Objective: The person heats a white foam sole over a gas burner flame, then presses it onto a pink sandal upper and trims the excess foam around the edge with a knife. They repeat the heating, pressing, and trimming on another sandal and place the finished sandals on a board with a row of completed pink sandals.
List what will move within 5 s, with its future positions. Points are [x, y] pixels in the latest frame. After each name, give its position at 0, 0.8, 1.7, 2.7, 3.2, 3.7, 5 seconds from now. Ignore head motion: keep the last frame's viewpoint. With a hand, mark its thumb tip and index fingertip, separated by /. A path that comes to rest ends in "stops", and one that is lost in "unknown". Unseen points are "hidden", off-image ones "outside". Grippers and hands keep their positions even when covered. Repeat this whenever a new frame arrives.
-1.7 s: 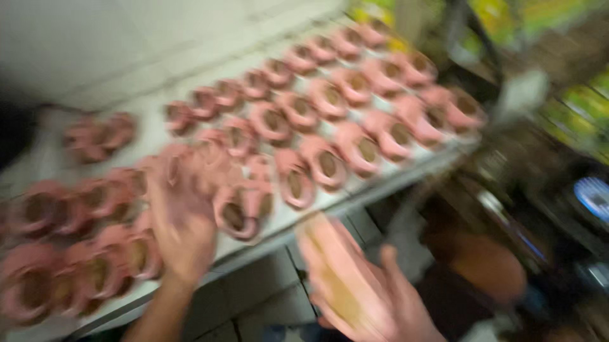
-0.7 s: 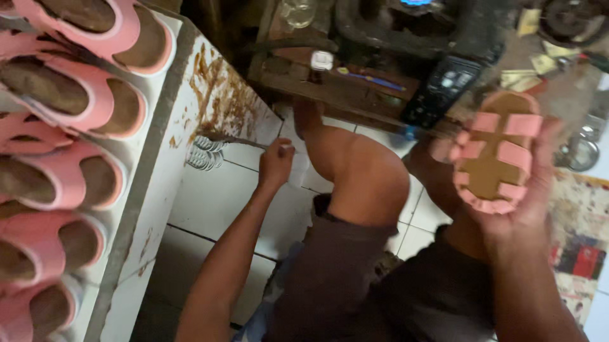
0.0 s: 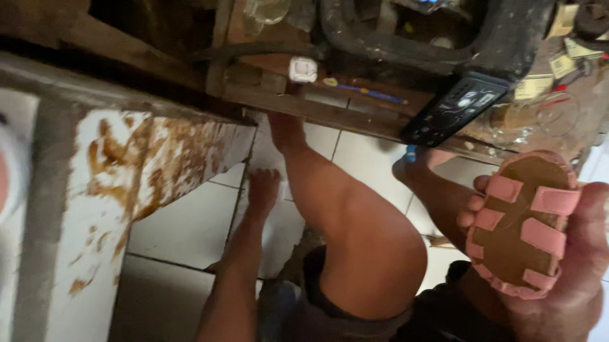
pink sandal upper on a brown shoe last: [523, 223] [538, 222] [562, 336] [550, 242] [538, 229] [564, 243] outside
white foam sole: hidden [250, 212] [463, 281] outside outside outside [469, 173]
white foam sole: hidden [267, 230] [483, 230] [530, 216] stops
left hand: [280, 171]/[278, 160] [244, 188]/[254, 186] [441, 307]/[493, 207] outside outside outside [485, 138]/[483, 122]
right hand: [601, 200]/[513, 188] outside/[533, 172] outside/[551, 291] outside/[549, 189] outside/[541, 183] outside/[569, 189] outside

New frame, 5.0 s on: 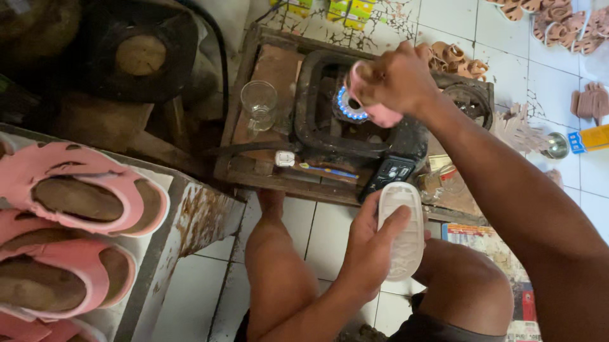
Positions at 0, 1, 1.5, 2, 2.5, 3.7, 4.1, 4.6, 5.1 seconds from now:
pink sandal upper on a brown shoe last: [371, 93] [354, 79] [467, 232] outside outside outside outside outside outside
white foam sole: [401, 231] [363, 206] [359, 211] outside outside outside outside outside outside
left hand: [403, 209]/[403, 200] [355, 186]/[359, 173] [340, 191]/[348, 167] [411, 330]/[421, 281] outside/[411, 302] outside outside outside outside
right hand: [356, 90]/[361, 81] [341, 67]/[343, 58] [516, 213]/[456, 194] outside/[478, 328] outside/[454, 330] outside outside outside outside

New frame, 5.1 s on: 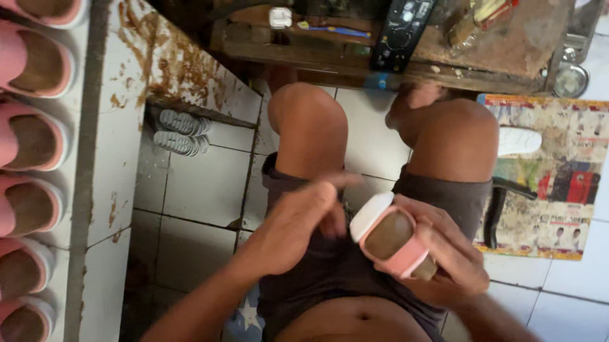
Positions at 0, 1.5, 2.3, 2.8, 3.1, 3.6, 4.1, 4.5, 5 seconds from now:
pink sandal upper on a brown shoe last: [395, 242] [378, 274] [386, 210] [427, 112] [421, 121] [415, 201] [395, 237] [395, 240] [427, 235]
white foam sole: [371, 216] [374, 242] [409, 205] [427, 133] [422, 139] [446, 192] [418, 215] [424, 231] [438, 204]
left hand: [329, 189]/[357, 175] [350, 249]/[369, 248] [390, 215]/[384, 154] [429, 144]/[442, 89] [431, 139]/[433, 98] [434, 237]/[424, 154] [399, 247]/[405, 193] [404, 245]/[407, 197] [450, 280]/[442, 188]
right hand: [378, 253]/[411, 218] [384, 275]/[400, 246] [385, 259]/[390, 211] [442, 147]/[468, 111] [435, 149]/[459, 127] [404, 249]/[420, 192] [431, 238]/[440, 201] [436, 233]/[438, 207] [458, 244]/[463, 212]

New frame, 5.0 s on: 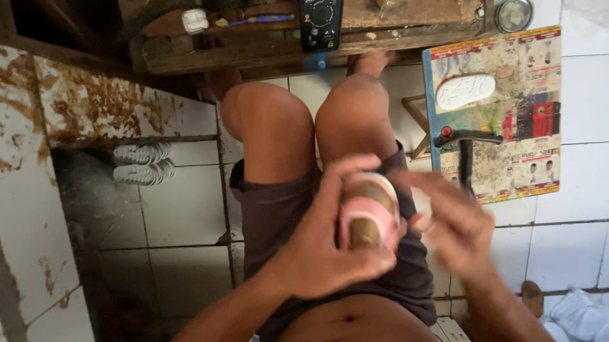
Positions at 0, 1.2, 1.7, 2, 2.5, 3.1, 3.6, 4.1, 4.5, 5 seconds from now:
pink sandal upper on a brown shoe last: [368, 217] [331, 192] [329, 193] [327, 193] [323, 192] [363, 261] [350, 227] [340, 213] [335, 220] [335, 217]
white foam sole: [373, 182] [353, 182] [352, 183] [353, 185] [348, 181] [384, 230] [359, 211] [355, 200] stops
black cobbler's hammer: [466, 151] [428, 168] [439, 210] [438, 229] [438, 247] [464, 235] [435, 185] [425, 169] [433, 186] [439, 228]
left hand: [396, 258]/[375, 163] [331, 185]/[338, 152] [318, 176]/[331, 147] [312, 172]/[330, 144] [295, 159]/[317, 137] [358, 250]/[379, 224] [367, 256]/[356, 210] [361, 238]/[354, 209] [343, 204]/[343, 193] [335, 192]/[342, 185]
right hand: [414, 212]/[411, 179] [384, 179]/[366, 162] [400, 218]/[382, 202] [400, 234]/[381, 215] [399, 244]/[382, 222] [461, 223]/[410, 214] [410, 209]/[382, 207] [398, 193]/[370, 190] [392, 200]/[374, 184] [392, 227]/[377, 207]

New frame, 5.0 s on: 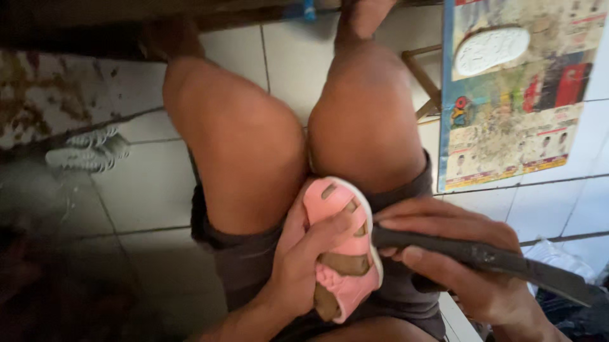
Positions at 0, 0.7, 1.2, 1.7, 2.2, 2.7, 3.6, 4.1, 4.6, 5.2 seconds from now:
pink sandal upper on a brown shoe last: [341, 249] [343, 244] [333, 231] [330, 231] [331, 232] [344, 229] [372, 250] [337, 294] [326, 199] [310, 194]
white foam sole: [369, 228] [370, 224] [363, 199] [358, 192] [355, 188] [355, 199] [373, 227] [396, 282] [366, 170] [346, 168]
black cobbler's hammer: [474, 258] [470, 271] [469, 284] [472, 259] [472, 238] [497, 222] [508, 193] [500, 220] [469, 285] [468, 246]
left hand: [341, 218]/[346, 198] [329, 203]/[341, 194] [342, 209]/[339, 188] [343, 209]/[343, 189] [356, 221]/[347, 196] [372, 251]/[349, 220] [390, 261]/[367, 214] outside/[274, 133] [340, 176]/[295, 148] [346, 191]/[266, 130]
right hand: [412, 256]/[392, 226] [431, 279]/[400, 256] [400, 273]/[386, 241] [407, 252]/[391, 219] [396, 233]/[375, 200] [435, 235]/[403, 206] [427, 247]/[397, 234] [485, 212]/[429, 186] [435, 263]/[411, 216] [426, 238]/[394, 207]

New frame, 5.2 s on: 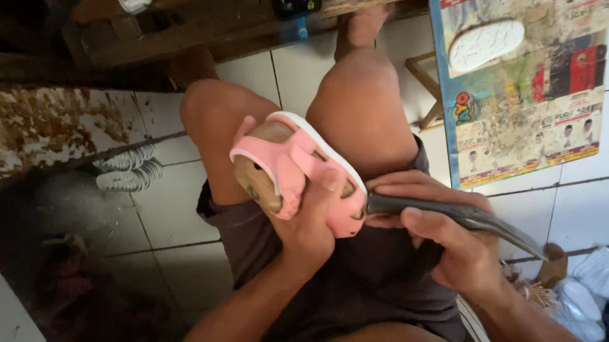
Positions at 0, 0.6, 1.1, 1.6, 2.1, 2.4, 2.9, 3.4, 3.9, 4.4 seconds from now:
pink sandal upper on a brown shoe last: [298, 176] [309, 181] [319, 211] [309, 198] [311, 203] [309, 194] [330, 220] [396, 226] [423, 270] [407, 292]
white foam sole: [328, 150] [335, 144] [347, 191] [332, 170] [342, 182] [335, 171] [323, 174] [377, 181] [422, 222] [410, 252]
black cobbler's hammer: [455, 219] [458, 188] [461, 208] [433, 182] [434, 174] [437, 174] [502, 126] [490, 122] [549, 177] [549, 177]
left hand: [328, 170]/[257, 123] [360, 195]/[288, 137] [309, 209]/[308, 149] [321, 199]/[316, 146] [310, 205]/[322, 152] [333, 221]/[332, 165] [363, 283]/[336, 156] [443, 293]/[390, 154] [465, 334]/[433, 184] outside/[441, 259]
right hand: [412, 213]/[383, 189] [401, 206]/[380, 183] [420, 226]/[386, 199] [390, 206]/[369, 180] [404, 197]/[372, 179] [390, 203]/[369, 179] [465, 117]/[448, 91] [460, 131]/[472, 88] [402, 318]/[496, 201] [402, 332]/[402, 212]

